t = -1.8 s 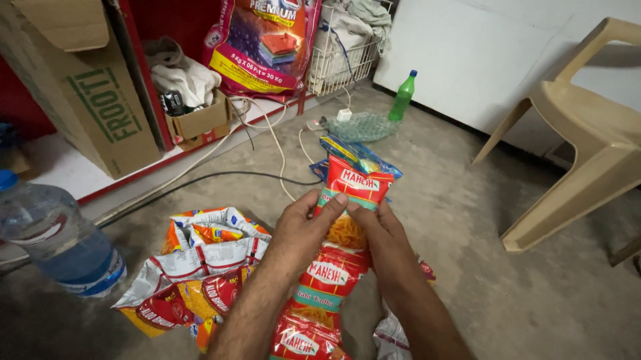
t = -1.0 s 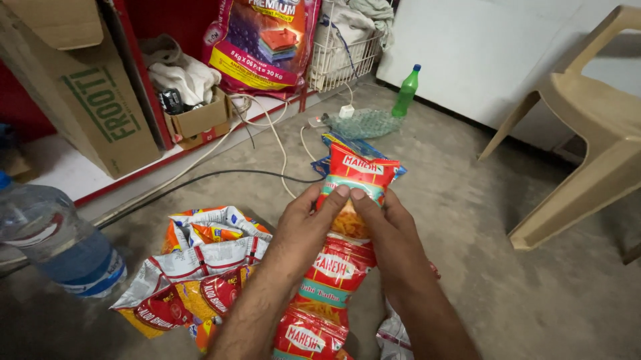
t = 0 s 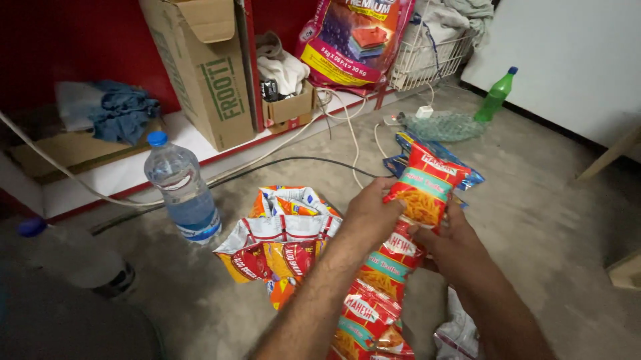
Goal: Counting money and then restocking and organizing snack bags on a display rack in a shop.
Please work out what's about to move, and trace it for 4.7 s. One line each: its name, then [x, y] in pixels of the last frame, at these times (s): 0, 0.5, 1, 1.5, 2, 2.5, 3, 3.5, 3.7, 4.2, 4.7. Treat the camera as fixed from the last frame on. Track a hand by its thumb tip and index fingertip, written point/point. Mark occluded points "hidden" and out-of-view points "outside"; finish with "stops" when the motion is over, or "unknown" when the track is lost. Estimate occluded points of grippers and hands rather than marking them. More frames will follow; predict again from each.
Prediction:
strip of red Mahesh snack packets: [391, 255] [382, 253] [383, 258] [367, 280] [366, 299] [403, 309] [403, 309] [403, 309] [403, 309] hidden hidden
left hand: [401, 202]/[396, 182] [384, 214]/[377, 199] [369, 216]/[374, 198] [366, 214]/[369, 201] [373, 217]/[367, 203] [368, 212]/[368, 205] [336, 158]/[332, 150] outside unknown
right hand: [411, 224]/[428, 196] [408, 220]/[425, 193] [414, 226]/[432, 202] [416, 229]/[429, 207] [397, 233]/[404, 217] [400, 222]/[413, 196] [403, 173]/[411, 136] outside unknown

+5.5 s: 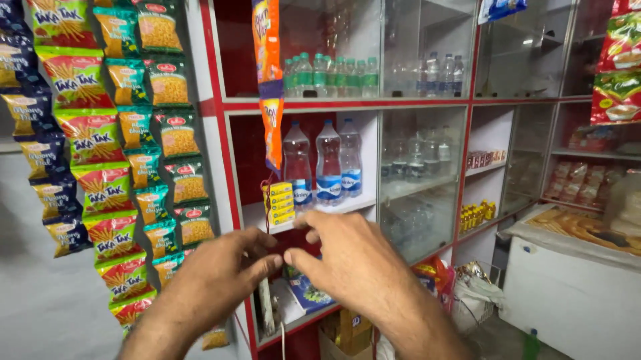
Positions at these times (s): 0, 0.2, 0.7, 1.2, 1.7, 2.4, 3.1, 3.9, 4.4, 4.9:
strip of orange Bournvita sachets: [269, 85] [269, 85] [269, 85] [266, 85] [245, 61] [229, 67] hidden hidden hidden hidden
left hand: [283, 257]/[272, 246] [270, 249]/[259, 233] [250, 226]/[239, 219] [213, 161]/[210, 152] [183, 129]/[181, 125] [156, 132]/[160, 124] [142, 90]/[131, 79] [151, 39]/[133, 15] [171, 5]/outside [183, 4]/outside
right hand: [291, 255]/[298, 221] [277, 244]/[288, 215] [258, 221]/[274, 193] [209, 164]/[232, 134] [176, 141]/[208, 120] [153, 129]/[176, 119] [129, 90]/[168, 73] [156, 46]/[188, 13] [171, 15]/outside [179, 12]/outside

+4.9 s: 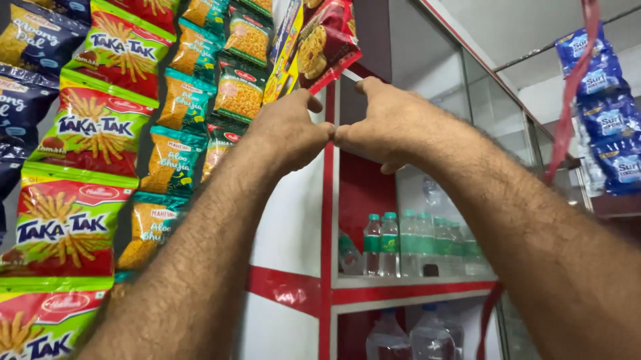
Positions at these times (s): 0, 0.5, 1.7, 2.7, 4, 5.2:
strip of dark red Mixture snack packets: [325, 8] [325, 8] [321, 19] [284, 61] [175, 278] outside
single dark red Mixture snack packet: [325, 48] [325, 48] [332, 65] [295, 135] [346, 218] [268, 279]
left hand: [331, 131]/[313, 106] [330, 126]/[311, 119] [324, 72]/[296, 75] [280, 106]/[286, 115] [304, 196]/[317, 210] [231, 209]/[233, 248]
right hand: [337, 138]/[370, 83] [340, 122]/[367, 84] [330, 64]/[348, 51] [280, 113]/[297, 116] [290, 174]/[302, 173] [242, 203]/[226, 200]

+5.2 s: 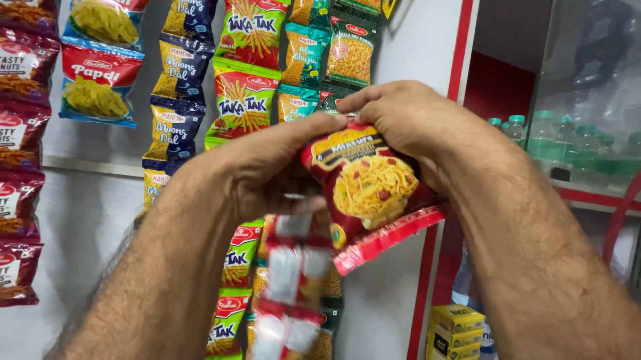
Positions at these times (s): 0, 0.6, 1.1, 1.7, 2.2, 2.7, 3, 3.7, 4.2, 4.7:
strip of dark red Mixture snack packets: [295, 275] [324, 308] outside outside hidden hidden hidden hidden hidden hidden
single dark red Mixture snack packet: [371, 190] [353, 183] [367, 234] outside hidden hidden hidden hidden hidden hidden
left hand: [344, 120]/[343, 158] [357, 118]/[353, 138] [376, 136]/[375, 158] [479, 221]/[440, 253] outside unknown
right hand: [352, 116]/[336, 114] [366, 113]/[369, 109] [410, 144]/[382, 161] [553, 253]/[500, 230] unknown

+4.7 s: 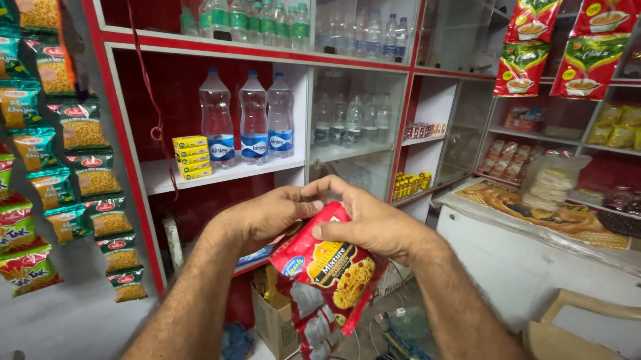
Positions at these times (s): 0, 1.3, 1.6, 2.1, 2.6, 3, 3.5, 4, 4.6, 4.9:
strip of dark red Mixture snack packets: [312, 322] [310, 315] [312, 313] [347, 321] [337, 331] [323, 333] [316, 329] [324, 334] [277, 334] [241, 335]
single dark red Mixture snack packet: [333, 268] [406, 305] [409, 311] [401, 285] [415, 303] [402, 303] [397, 306] [385, 310] [358, 305] [336, 298]
left hand: [325, 206]/[338, 206] [367, 255]/[360, 263] [374, 254]/[366, 266] [381, 229]/[382, 239] [387, 286]/[381, 277] [375, 302]/[368, 289] [362, 296]/[352, 290] [352, 282]/[352, 284] [326, 310]/[317, 295] [300, 303]/[298, 294]
right hand: [312, 235]/[303, 199] [367, 254]/[374, 272] [376, 255]/[378, 271] [392, 235]/[382, 244] [384, 287]/[385, 275] [375, 297]/[375, 285] [365, 293]/[367, 282] [354, 290]/[356, 285] [335, 302]/[334, 288] [309, 295]/[303, 284]

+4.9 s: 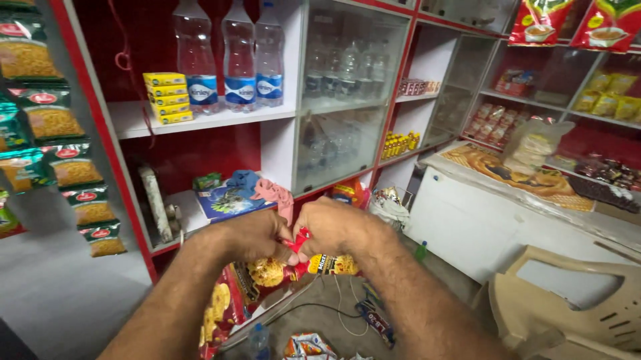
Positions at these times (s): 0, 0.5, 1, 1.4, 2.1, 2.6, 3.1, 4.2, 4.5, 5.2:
strip of dark red Mixture snack packets: [228, 300] [216, 314] [240, 311] [212, 304] [173, 308] [199, 316] [182, 311] [127, 282] [120, 273] [43, 231]
single dark red Mixture snack packet: [333, 262] [319, 268] [309, 246] [312, 266] [274, 269] [262, 265] [259, 264] [162, 246] [162, 247] [69, 276]
left hand: [294, 267]/[290, 257] [283, 259]/[279, 267] [275, 235]/[279, 244] [271, 273]/[268, 254] [229, 239]/[232, 230] [221, 244]/[227, 236] [211, 233]/[218, 231] [150, 173]/[145, 160] [128, 186]/[109, 160] [17, 151]/outside
right hand: [304, 259]/[298, 247] [289, 265]/[281, 256] [275, 242]/[274, 230] [286, 260]/[287, 246] [246, 250]/[246, 233] [239, 240]/[233, 236] [227, 237]/[227, 230] [148, 209]/[155, 208] [151, 211]/[158, 209] [50, 235]/[55, 238]

